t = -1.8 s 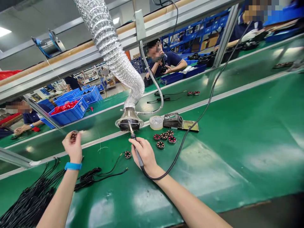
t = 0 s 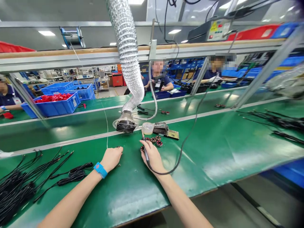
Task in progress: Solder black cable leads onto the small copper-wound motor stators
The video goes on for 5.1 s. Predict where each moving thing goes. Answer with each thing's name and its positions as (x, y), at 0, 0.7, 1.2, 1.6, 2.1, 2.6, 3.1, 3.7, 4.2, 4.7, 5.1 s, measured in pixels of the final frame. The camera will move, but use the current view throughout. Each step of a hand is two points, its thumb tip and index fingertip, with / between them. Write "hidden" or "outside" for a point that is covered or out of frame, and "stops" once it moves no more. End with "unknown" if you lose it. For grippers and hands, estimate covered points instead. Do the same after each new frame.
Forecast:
soldering iron: (146, 152) (132, 158) (132, 157) (132, 156) (132, 156) (133, 157) (134, 156) (133, 154) (129, 153) (132, 152) (130, 154)
copper-wound motor stator: (143, 149) (128, 160) (127, 158) (127, 158) (127, 156) (127, 157) (128, 157) (123, 157) (124, 156) stops
thin solder wire: (107, 124) (99, 127) (97, 129) (97, 128) (98, 128) (97, 129) (104, 130) (102, 126) (99, 126) (100, 127) (100, 129)
left hand: (121, 153)/(121, 153) (122, 152)/(123, 159) (125, 155)/(123, 160) (125, 153)/(122, 159) (126, 153)/(122, 159) (125, 158)/(123, 162) (119, 167)/(117, 168) (120, 159)/(119, 160) (121, 157)/(120, 160) (123, 154)/(121, 158) (124, 157)/(122, 161)
right hand: (145, 150)/(140, 141) (127, 165)/(125, 150) (128, 162)/(123, 150) (126, 162)/(123, 149) (127, 160)/(124, 149) (127, 161)/(124, 149) (128, 161)/(125, 149) (125, 158)/(124, 147) (122, 154)/(120, 146) stops

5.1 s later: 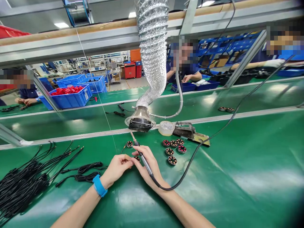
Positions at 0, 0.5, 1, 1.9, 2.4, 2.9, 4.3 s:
soldering iron: (144, 160) (143, 163) (148, 160) (160, 158) (162, 157) (156, 158) (148, 159)
right hand: (135, 158)/(133, 148) (137, 159)/(131, 151) (140, 154)/(136, 147) (145, 155)/(142, 159) (148, 152)/(144, 157) (144, 152)/(140, 151) (139, 154)/(135, 148)

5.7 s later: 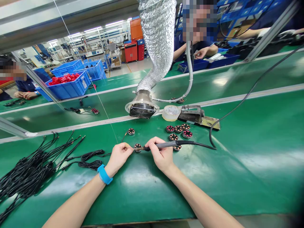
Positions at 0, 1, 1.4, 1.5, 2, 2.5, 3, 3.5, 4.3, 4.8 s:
soldering iron: (164, 145) (162, 145) (147, 148) (144, 149) (143, 148) (142, 154) (143, 150) (144, 150) (163, 149) (163, 149)
right hand: (150, 141)/(146, 148) (148, 139)/(144, 144) (138, 146)/(132, 137) (137, 147)/(131, 138) (138, 147)/(131, 139) (137, 151)/(128, 143) (140, 152)/(130, 140) (138, 150)/(131, 139) (149, 141)/(145, 151) (149, 142)/(145, 152)

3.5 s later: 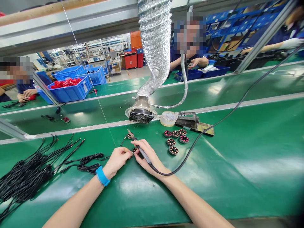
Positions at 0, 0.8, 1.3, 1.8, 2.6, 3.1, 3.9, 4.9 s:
soldering iron: (143, 154) (161, 153) (161, 153) (163, 152) (159, 152) (142, 151) stops
right hand: (137, 154)/(131, 143) (148, 145)/(144, 154) (148, 145)/(144, 155) (150, 144)/(145, 153) (145, 144)/(141, 148) (137, 155)/(132, 138) (139, 154)/(132, 139) (136, 151)/(131, 143)

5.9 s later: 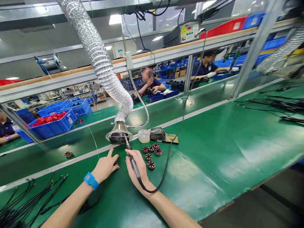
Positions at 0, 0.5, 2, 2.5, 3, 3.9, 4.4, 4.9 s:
soldering iron: (134, 165) (137, 169) (125, 166) (119, 162) (119, 158) (130, 157) (126, 153) (127, 163)
copper-wound motor stator: (114, 163) (113, 165) (92, 138) stops
copper-wound motor stator: (112, 159) (111, 158) (91, 135) stops
bundled black cable: (85, 206) (78, 205) (80, 144) (74, 146) stops
pair of copper-wound stators: (69, 154) (69, 154) (69, 154) (57, 151) (50, 150) (131, 166) (126, 169) (121, 172)
left hand: (119, 167)/(118, 159) (117, 172)/(118, 164) (87, 152)/(87, 146) (53, 155)/(44, 161) (56, 153)/(53, 154) (128, 164)/(128, 163) unknown
right hand: (130, 157)/(126, 150) (129, 162)/(126, 155) (125, 169)/(118, 161) (123, 164)/(115, 160) (122, 160)/(115, 156) (125, 154)/(123, 148) (123, 171)/(124, 155) unknown

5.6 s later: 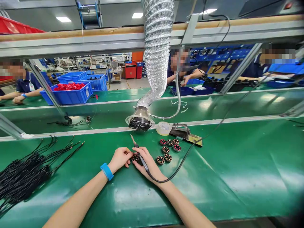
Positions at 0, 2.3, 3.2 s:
soldering iron: (142, 160) (139, 153) (143, 164)
left hand: (135, 152)/(131, 157) (131, 148)/(128, 154) (119, 149)/(119, 152)

